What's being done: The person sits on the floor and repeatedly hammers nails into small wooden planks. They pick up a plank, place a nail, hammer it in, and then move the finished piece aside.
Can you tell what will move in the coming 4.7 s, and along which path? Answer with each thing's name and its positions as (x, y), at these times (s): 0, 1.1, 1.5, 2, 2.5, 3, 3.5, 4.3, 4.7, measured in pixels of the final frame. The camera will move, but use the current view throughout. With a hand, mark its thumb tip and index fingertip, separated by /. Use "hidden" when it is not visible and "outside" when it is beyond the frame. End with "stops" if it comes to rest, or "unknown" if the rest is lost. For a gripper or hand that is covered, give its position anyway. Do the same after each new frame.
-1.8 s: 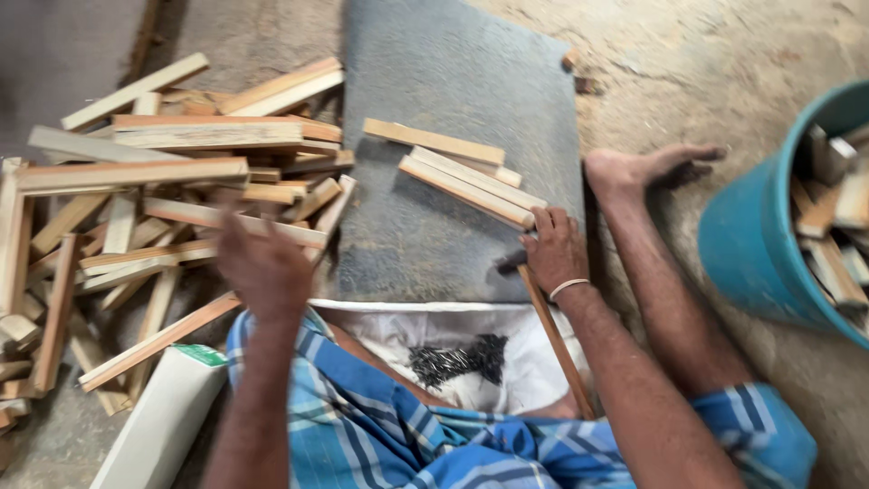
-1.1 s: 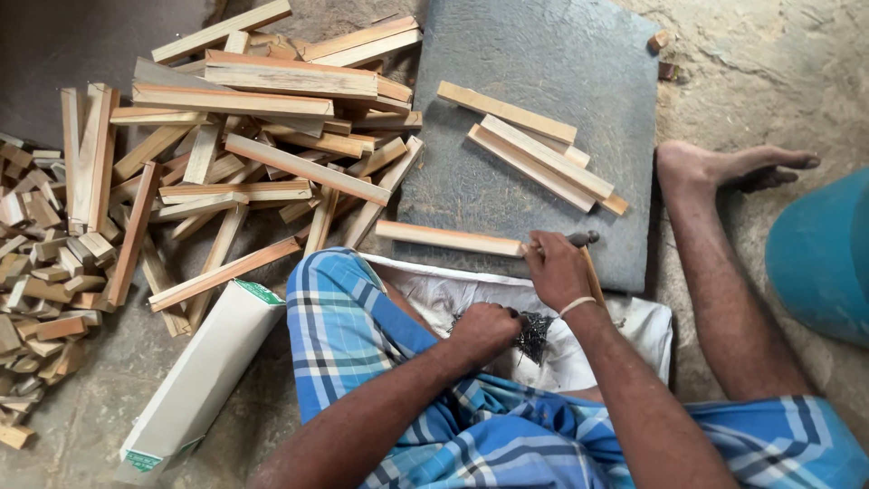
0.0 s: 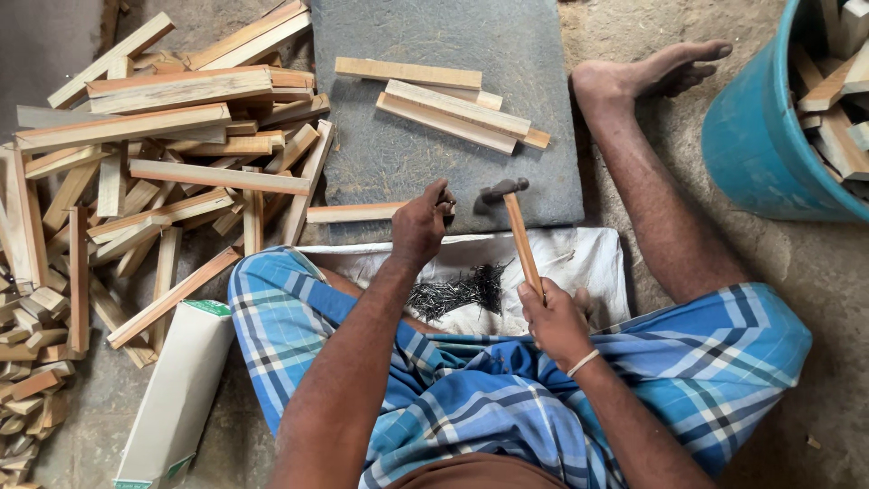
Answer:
wooden-handled hammer: (523, 244) (506, 239) (518, 245) (491, 255) (518, 246) (519, 230) (488, 237) (516, 230) (439, 208)
greyish plank with orange stripe: (377, 212) (372, 210) (398, 195) (377, 209) (377, 209) (375, 205) (372, 207) (354, 221) (108, 145)
left hand: (442, 203)/(446, 180) (444, 212)/(450, 191) (340, 184)/(324, 184) (491, 292)/(491, 285) (457, 239)/(459, 232) (442, 195)/(438, 177) (438, 195)/(435, 184) (393, 227)/(417, 212) (326, 214)/(318, 189)
right hand: (522, 285)/(521, 296) (531, 284)/(541, 293) (535, 282)/(534, 300) (516, 286)/(517, 301) (524, 283)/(524, 298) (524, 279)/(524, 292) (516, 281)/(533, 279) (555, 282)/(565, 283) (508, 145)/(516, 117)

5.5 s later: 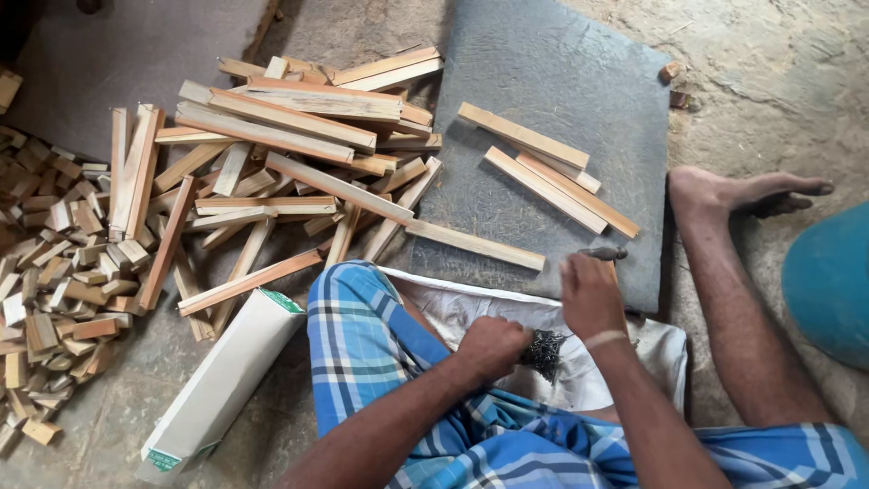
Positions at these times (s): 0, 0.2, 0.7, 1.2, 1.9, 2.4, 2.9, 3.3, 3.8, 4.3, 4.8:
wooden-handled hammer: (615, 285) (641, 323) (673, 328) (679, 328) (673, 339) (676, 336) (629, 354) (656, 358) (646, 336) (613, 325) (617, 323)
pale grey wooden plank: (475, 244) (475, 244) (479, 245) (481, 244) (491, 240) (512, 249) (473, 256) (473, 256) (461, 250) stops
left hand: (513, 350)/(519, 346) (523, 319)/(537, 304) (553, 269)/(550, 264) (554, 267)/(551, 261) (558, 246)/(568, 239) (470, 257)/(453, 227) (540, 365)/(546, 359) (522, 254)/(522, 243) (530, 267)/(533, 248) (523, 270)/(525, 244) (506, 268)/(517, 231)
right hand: (566, 267)/(571, 259) (619, 359)/(642, 337) (611, 360)/(600, 371) (613, 367)/(621, 364) (608, 368)/(606, 379) (609, 360)/(603, 367) (579, 376)/(578, 377) (587, 371)/(586, 378) (592, 364)/(587, 378) (587, 365)/(600, 362) (591, 368)/(604, 363)

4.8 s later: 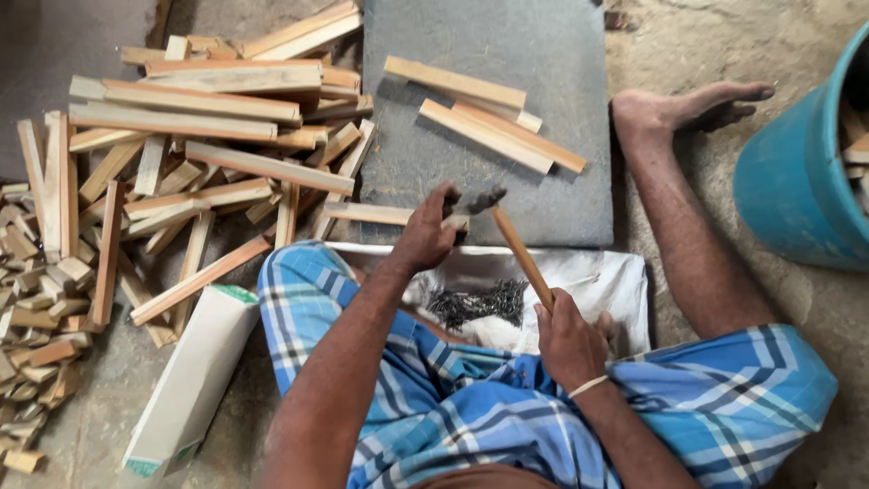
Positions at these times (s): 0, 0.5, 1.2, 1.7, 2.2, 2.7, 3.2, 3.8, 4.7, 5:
wooden-handled hammer: (523, 255) (547, 243) (547, 243) (555, 269) (563, 265) (614, 276) (552, 266) (565, 288) (579, 281) (571, 276)
pale grey wooden plank: (394, 215) (162, 128) (176, 137) stops
orange wooden plank: (520, 136) (520, 136) (430, 213) (405, 218) (402, 214) (405, 216) (404, 217) (431, 225) (431, 225) (413, 222)
left hand: (446, 225)/(449, 186) (294, 185)/(288, 145) (493, 311)/(498, 305) (462, 212)/(462, 198) (468, 208)/(474, 196) (461, 210)/(466, 178) (464, 203)/(477, 190) (456, 246)/(454, 228) (450, 221)/(456, 213) (475, 218)/(475, 194)
right hand: (540, 308)/(553, 301) (576, 198)/(593, 173) (501, 234)/(495, 223) (562, 319)/(575, 293) (549, 317)/(555, 316) (582, 334)/(589, 322) (545, 308)/(549, 321) (561, 326)/(549, 342) (545, 313)/(532, 315) (542, 310)/(538, 326)

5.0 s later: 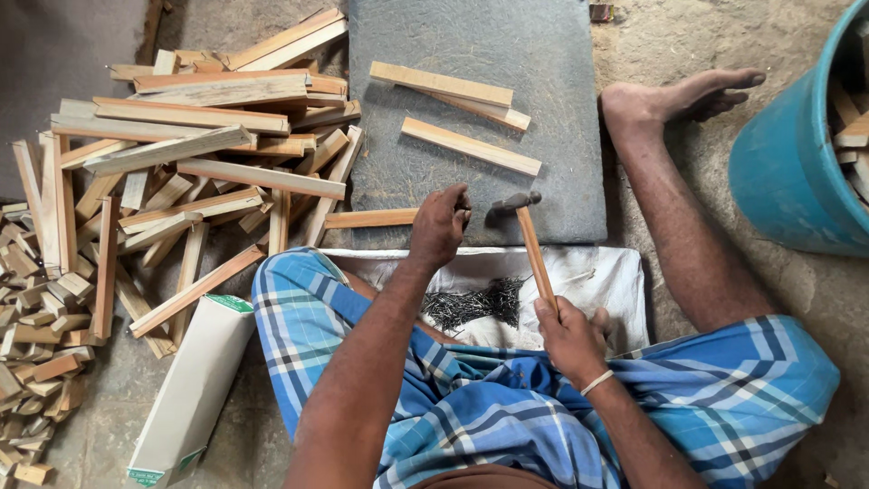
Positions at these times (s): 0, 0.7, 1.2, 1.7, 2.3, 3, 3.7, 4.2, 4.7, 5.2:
wooden-handled hammer: (535, 258) (558, 266) (509, 238) (384, 224) (384, 224) (551, 258) (538, 242) (523, 242) (550, 257) (519, 269)
orange wooden plank: (394, 217) (392, 214) (369, 220) (160, 106) stops
orange and cream wooden plank: (471, 147) (471, 147) (471, 147) (451, 155) (406, 218) (401, 220) (395, 213) (398, 212) (409, 226) (403, 225)
left hand: (466, 212)/(465, 189) (451, 207)/(446, 168) (439, 224)/(460, 206) (446, 299)/(454, 287) (472, 305)/(483, 293) (471, 215)/(472, 193) (466, 213)/(461, 185) (465, 219)/(470, 187) (365, 207)/(330, 201) (488, 309)/(493, 304)
right hand: (537, 301)/(535, 317) (579, 316)/(593, 298) (565, 294)/(578, 300) (518, 180)/(517, 172) (513, 224)/(523, 209) (547, 302)/(533, 306) (553, 297)/(565, 288) (545, 293)/(555, 289) (556, 295)/(554, 312) (526, 309)/(527, 322)

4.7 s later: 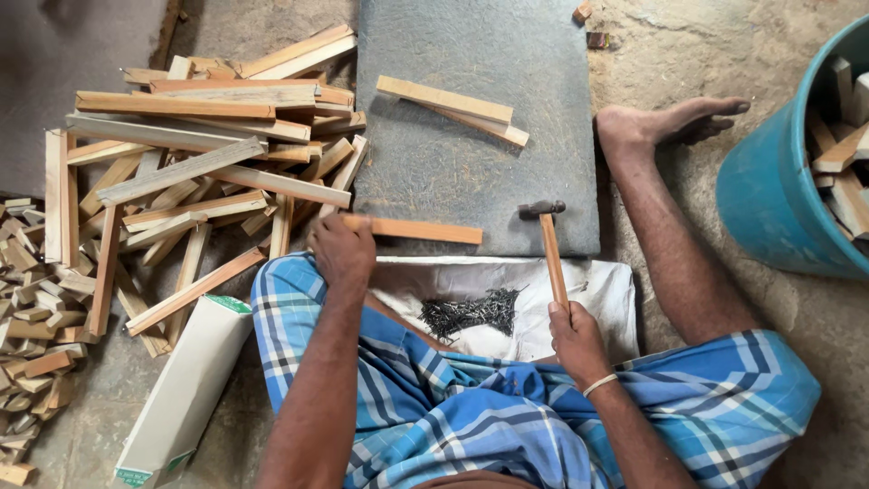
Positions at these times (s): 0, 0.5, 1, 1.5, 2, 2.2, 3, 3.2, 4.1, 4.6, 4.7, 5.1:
wooden-handled hammer: (553, 261) (521, 273) (539, 273) (535, 262) (588, 264) (522, 272) (558, 247) (558, 247) (568, 249) (545, 256) (536, 255) (607, 268)
orange and cream wooden plank: (411, 230) (406, 229) (406, 229) (396, 224) (400, 223) (401, 228) (109, 103) stops
tan wooden plank: (444, 99) (444, 99) (444, 99) (444, 99) (444, 99) (444, 99) (444, 99) (447, 105) (410, 216) (409, 210) stops
left hand: (369, 209)/(335, 202) (485, 315)/(490, 310) (463, 243)/(464, 227) (472, 232)/(469, 209) (467, 243)/(461, 202) (464, 241)/(462, 206) (444, 282)/(456, 262) (475, 319)/(472, 319) (451, 238)/(468, 219) (480, 218)/(476, 196) (481, 218)/(476, 197) (477, 229)/(470, 180)
right hand: (553, 303)/(549, 319) (522, 316)/(524, 328) (539, 313)/(527, 320) (540, 313)/(550, 310) (575, 321)/(586, 311) (543, 316)/(554, 313) (494, 133)/(500, 97) (498, 139)/(491, 142) (584, 300)/(594, 277) (545, 304)/(553, 303) (544, 303)/(558, 294) (578, 312)/(586, 301)

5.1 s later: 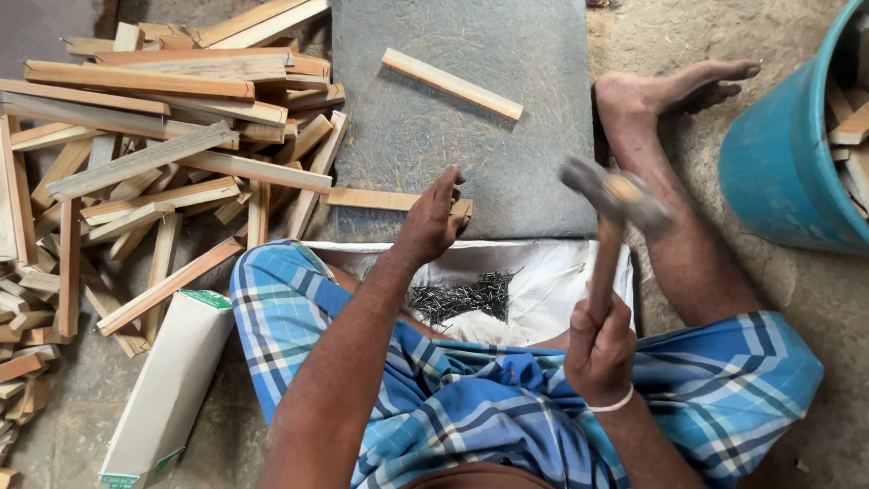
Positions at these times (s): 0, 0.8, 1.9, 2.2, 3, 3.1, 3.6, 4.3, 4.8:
wooden-handled hammer: (606, 265) (549, 247) (535, 259) (534, 254) (557, 282) (514, 240) (561, 260) (561, 260) (541, 224)
tan wooden plank: (398, 202) (415, 201) (390, 223) (385, 218) (387, 216) (385, 214) (140, 120) (72, 59) (72, 59)
cream plank with orange edge: (452, 84) (452, 84) (452, 84) (452, 84) (452, 84) (452, 84) (452, 84) (423, 195) (389, 224)
left hand: (468, 221)/(459, 171) (364, 189)/(338, 180) (456, 227)/(459, 216) (466, 218)/(460, 214) (436, 211)/(440, 175) (436, 213)/(439, 177) (279, 178)/(274, 143) (464, 304)/(461, 304) (441, 278)/(446, 262)
right hand: (576, 311)/(584, 298) (546, 291)/(546, 308) (533, 304)/(532, 318) (535, 297)/(534, 314) (545, 313)/(553, 306) (535, 297)/(548, 288) (535, 192)/(550, 166) (497, 210)/(486, 218) (548, 271)/(571, 241)

